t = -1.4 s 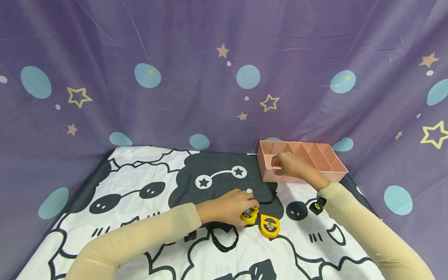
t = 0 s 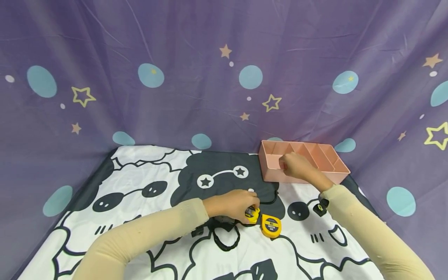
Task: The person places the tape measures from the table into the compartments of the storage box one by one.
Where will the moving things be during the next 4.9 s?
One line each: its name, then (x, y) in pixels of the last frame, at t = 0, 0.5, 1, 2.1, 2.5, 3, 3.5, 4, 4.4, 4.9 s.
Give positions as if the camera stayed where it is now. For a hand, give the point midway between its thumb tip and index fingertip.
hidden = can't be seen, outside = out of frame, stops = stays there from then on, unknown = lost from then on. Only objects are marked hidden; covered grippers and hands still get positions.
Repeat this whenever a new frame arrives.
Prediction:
pink compartment storage box: (302, 162) (299, 159) (289, 157) (273, 157) (269, 157) (264, 158) (258, 158) (254, 158) (249, 158) (243, 159)
right hand: (282, 169) (280, 165) (270, 164) (252, 161) (248, 160) (240, 162) (233, 162) (228, 161) (222, 161) (215, 162)

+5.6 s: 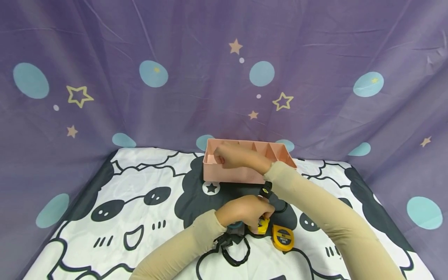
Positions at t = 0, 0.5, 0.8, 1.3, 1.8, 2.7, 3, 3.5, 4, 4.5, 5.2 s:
right hand: (219, 162) (215, 164) (214, 166) (210, 168) (218, 158) (287, 145) (287, 148) (279, 154) stops

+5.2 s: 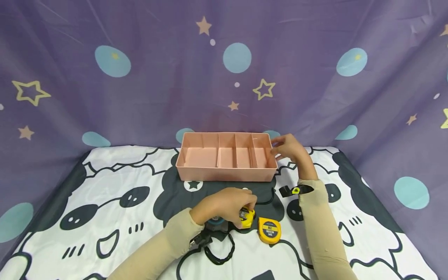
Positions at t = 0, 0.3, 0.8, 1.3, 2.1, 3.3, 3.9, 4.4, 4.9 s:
pink compartment storage box: (226, 156) (227, 161) (226, 166) stops
right hand: (265, 147) (265, 150) (266, 158) stops

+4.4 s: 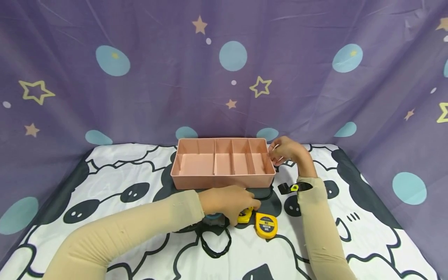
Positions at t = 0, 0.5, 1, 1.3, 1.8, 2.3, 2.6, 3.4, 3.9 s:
yellow and black tape measure with strap: (243, 212) (242, 211) (243, 205) (241, 194) (243, 177) (241, 165) (239, 157) (241, 130) (240, 128)
left hand: (242, 220) (240, 216) (242, 209) (241, 198) (243, 181) (242, 171) (239, 164) (242, 136) (241, 135)

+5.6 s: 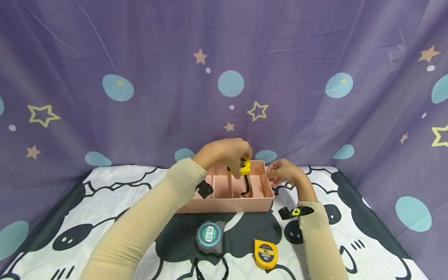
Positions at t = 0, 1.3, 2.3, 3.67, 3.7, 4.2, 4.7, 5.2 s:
yellow and black tape measure with strap: (241, 166) (241, 172) (241, 177) (241, 175) stops

